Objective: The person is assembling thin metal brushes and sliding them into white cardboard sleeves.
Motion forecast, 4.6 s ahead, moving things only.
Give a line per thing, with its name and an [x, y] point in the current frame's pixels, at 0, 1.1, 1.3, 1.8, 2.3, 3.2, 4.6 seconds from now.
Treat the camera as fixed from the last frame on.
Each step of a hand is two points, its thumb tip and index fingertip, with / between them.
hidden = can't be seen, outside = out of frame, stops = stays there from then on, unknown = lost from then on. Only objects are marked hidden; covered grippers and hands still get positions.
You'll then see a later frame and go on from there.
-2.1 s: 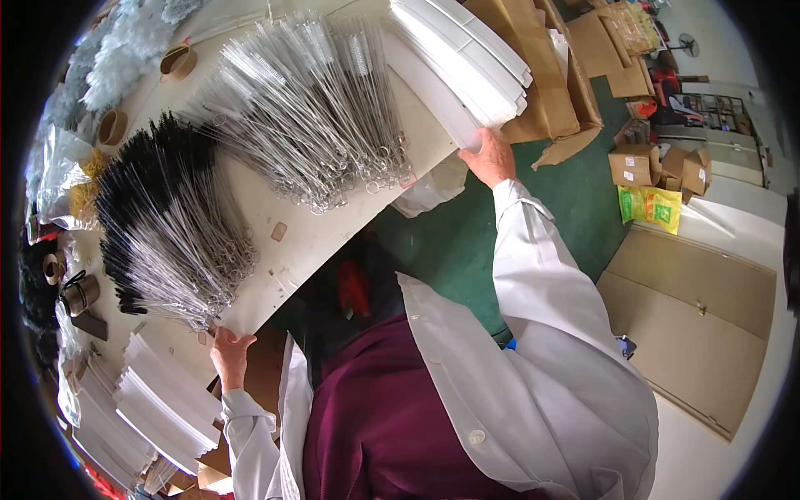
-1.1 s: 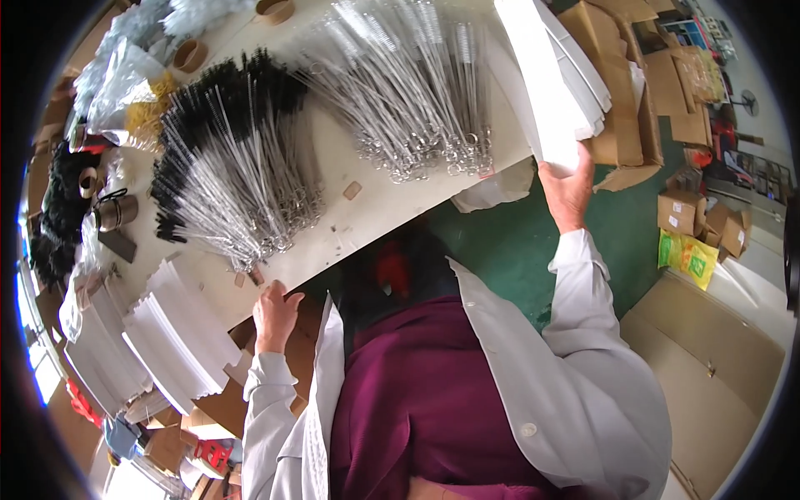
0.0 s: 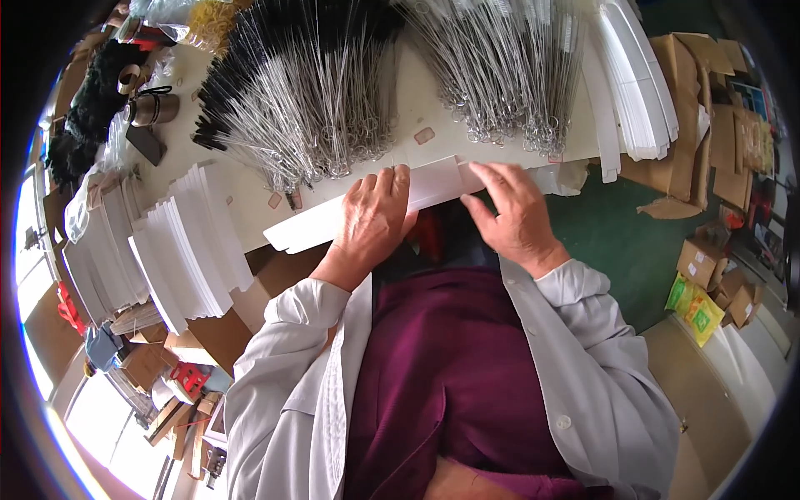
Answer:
white cardboard sleeve: [372, 206] [357, 234] [356, 233] [357, 244] [381, 228] [411, 224] [429, 268]
left hand: [407, 213]/[402, 167] [404, 233]/[401, 194] [399, 228]/[391, 191] [416, 236]/[405, 204] [393, 245]/[381, 208] [404, 247]/[389, 216] [415, 283]/[409, 290]
right hand: [464, 201]/[472, 160] [433, 200]/[431, 211] [433, 211]/[433, 170] [428, 221]/[417, 195] [448, 209]/[441, 194] [449, 218]/[443, 204] [412, 263]/[439, 268]

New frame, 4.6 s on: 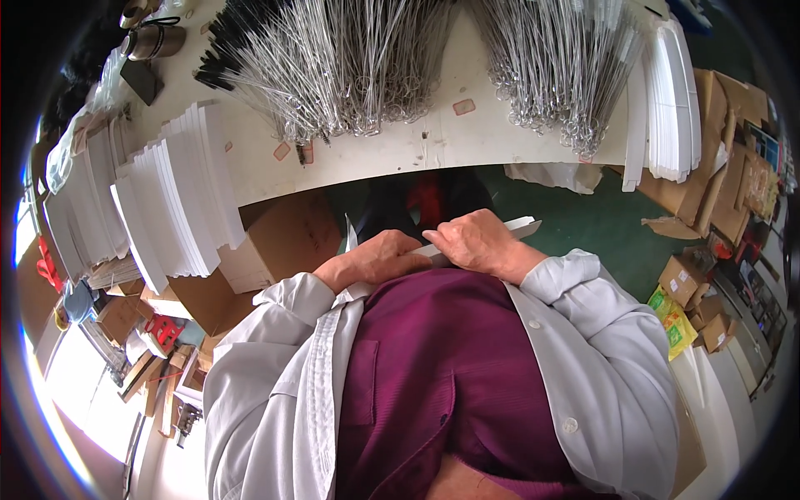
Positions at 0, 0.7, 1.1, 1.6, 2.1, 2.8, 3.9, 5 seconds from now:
white cardboard sleeve: [444, 246] [436, 226] [444, 212] [433, 201] [424, 186] [395, 187] [411, 207] [418, 212]
left hand: [429, 260]/[419, 266] [410, 233]/[390, 237] [390, 231]/[369, 232] [354, 224]/[340, 225] [387, 200]/[379, 167] [417, 207]/[390, 185] [434, 220]/[418, 171] [442, 215]/[415, 176]
right hand: [428, 239]/[453, 247] [438, 187]/[466, 199] [480, 161]/[506, 177] [487, 150]/[510, 168] [452, 140]/[483, 156] [469, 169]/[477, 154] [432, 201]/[432, 207] [431, 199]/[430, 191]

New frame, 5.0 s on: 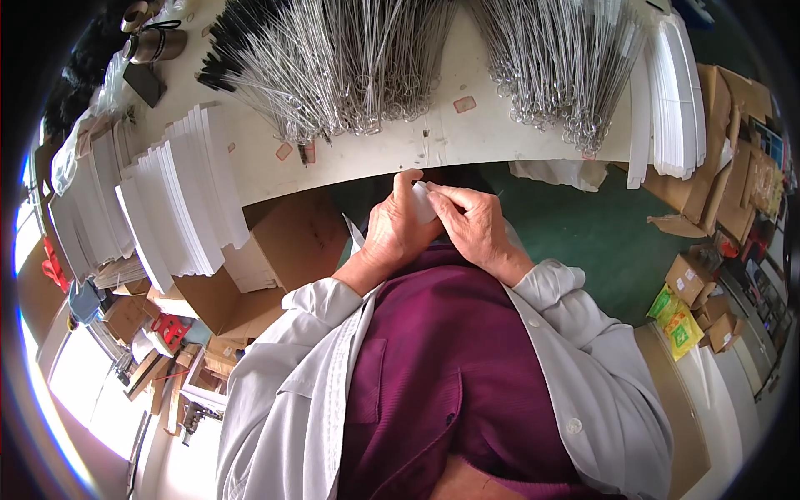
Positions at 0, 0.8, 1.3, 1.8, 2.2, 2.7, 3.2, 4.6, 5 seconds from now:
white cardboard sleeve: [419, 210] [421, 222] [417, 219] [413, 218] [374, 223] [264, 195] [250, 171] stops
bunch of black-bristled wire brushes: hidden hidden hidden hidden hidden hidden hidden [386, 37] [412, 53]
left hand: [443, 213]/[416, 174] [438, 227]/[421, 200] [437, 224]/[418, 192] [435, 220]/[421, 195] [398, 230]/[378, 196] [274, 160]/[249, 173] [349, 140]/[338, 134] [346, 151]/[346, 149] [288, 168]/[285, 163]
right hand: [432, 197]/[431, 189] [437, 195]/[441, 205] [428, 218]/[430, 187] [427, 217]/[427, 189] [448, 175]/[445, 156] [435, 186]/[432, 187] [430, 168]/[430, 167] [409, 36]/[380, 56] [456, 15]/[418, 11]

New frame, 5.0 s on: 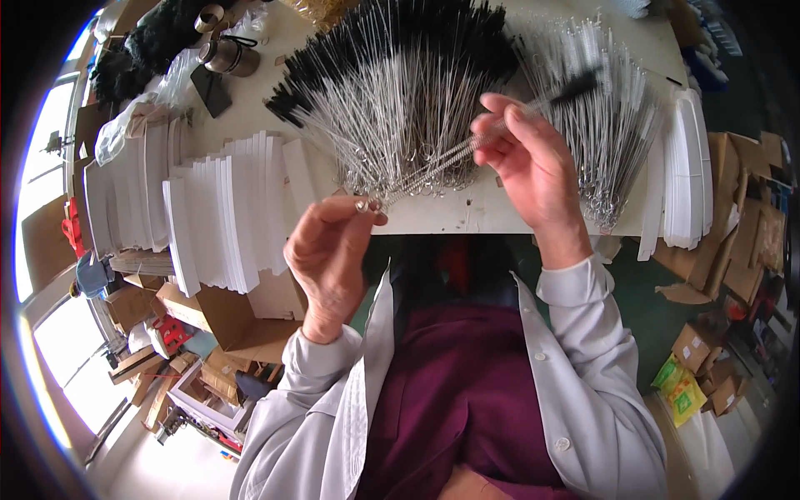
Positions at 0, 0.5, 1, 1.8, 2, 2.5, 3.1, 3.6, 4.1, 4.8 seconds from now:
bunch of black-bristled wire brushes: [481, 140] [498, 239] [517, 238] [524, 227] [534, 226] [524, 212] [537, 242] [531, 245] [520, 237] [531, 216]
left hand: [364, 216]/[362, 211] [462, 223]/[465, 222] [512, 235]/[508, 229] [503, 225]/[521, 217] [508, 230]/[527, 221] [511, 222]/[524, 208] [513, 214]/[520, 207] [505, 210]/[508, 201] [517, 218]/[520, 209] [514, 216]/[518, 208]
right hand: [517, 111]/[487, 101] [509, 259]/[496, 267] [520, 242]/[525, 224] [533, 235]/[534, 228] [538, 234]/[542, 219] [518, 229]/[510, 205] [532, 211]/[526, 202] [546, 212]/[555, 212] [555, 208]/[560, 207] [570, 200]/[570, 197]

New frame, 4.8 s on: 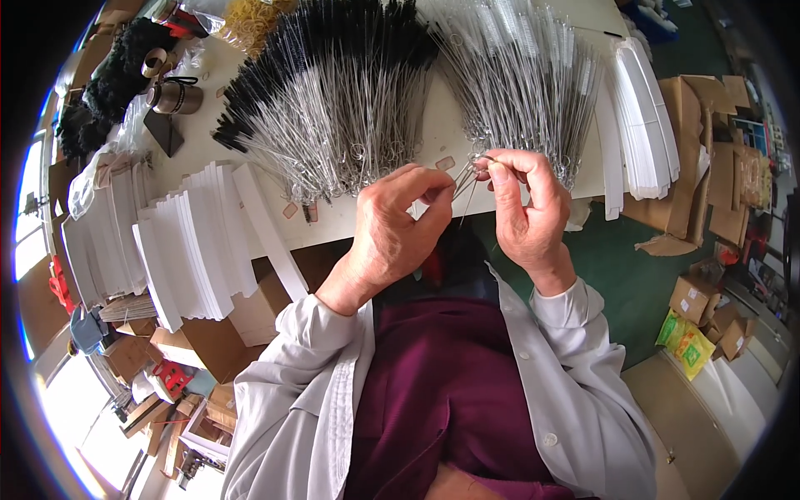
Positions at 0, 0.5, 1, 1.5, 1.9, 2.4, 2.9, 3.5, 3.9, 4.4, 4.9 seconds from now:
bunch of black-bristled wire brushes: [460, 190] [459, 214] [458, 218] [517, 222] [557, 224] [556, 220] [556, 184] [515, 137] [514, 116] [521, 113] [514, 132]
bunch of white-bristled wire brushes: hidden hidden hidden hidden hidden hidden hidden [497, 114] [513, 129] [522, 158] [456, 138]
left hand: [444, 194]/[446, 185] [438, 204]/[445, 191] [392, 170]/[398, 164] [443, 156]/[445, 155] [496, 171]/[491, 157] [497, 168]/[494, 169] [507, 172]/[509, 169] [493, 178]/[498, 172] [503, 190]/[513, 180] [460, 119]/[451, 119] [373, 102]/[375, 111]
right hand: [496, 164]/[496, 162] [465, 194]/[467, 186] [449, 223]/[440, 228] [522, 235]/[514, 239] [557, 228]/[545, 236] [557, 224]/[544, 231] [555, 188]/[542, 195] [520, 131]/[505, 143] [514, 104]/[499, 113] [517, 104]/[504, 110] [510, 121]/[489, 128]

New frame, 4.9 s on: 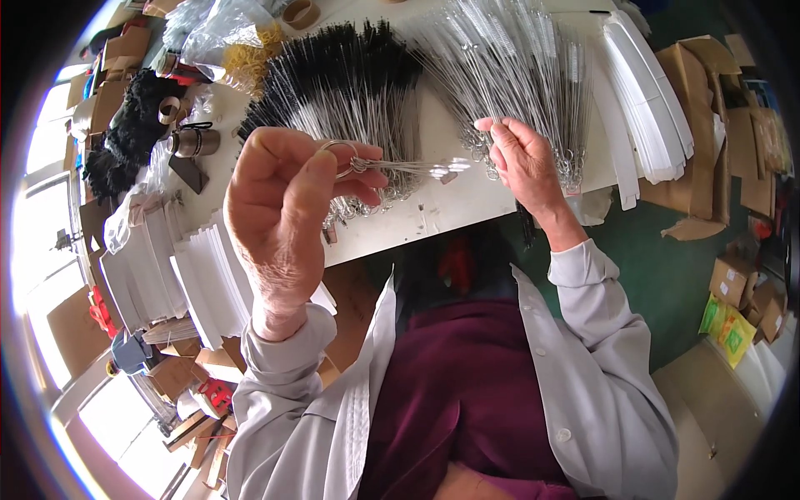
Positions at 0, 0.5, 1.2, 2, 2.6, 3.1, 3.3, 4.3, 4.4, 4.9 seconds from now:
white cardboard sleeve: [320, 295] [320, 295] [320, 295] [320, 295] [320, 295] [320, 295] [320, 295] [284, 248] [270, 253] [246, 219]
bunch of black-bristled wire brushes: [500, 135] [468, 136] [494, 130] [404, 161] [432, 203] [439, 205] [443, 203] [427, 236] [425, 244] [412, 271]
bunch of white-bristled wire brushes: [400, 165] [379, 200] [349, 214] [386, 214] [404, 197] [426, 205] [438, 208] [423, 240] [420, 247] [409, 278]
left hand: [317, 153]/[326, 157] [305, 178]/[314, 186] [287, 195]/[292, 199] [310, 171]/[323, 181] [333, 165]/[331, 163] [344, 177]/[340, 174] [375, 206]/[376, 192] [306, 261]/[306, 255] [292, 253]/[295, 244] [259, 212]/[270, 193]
right hand: [493, 126]/[476, 135] [465, 137]/[453, 148] [516, 125]/[484, 151] [419, 183]/[413, 206] [448, 214]/[439, 228] [457, 224]/[449, 221] [462, 222]/[455, 215] [442, 245]/[444, 250] [439, 252]/[443, 257] [430, 278]/[439, 284]

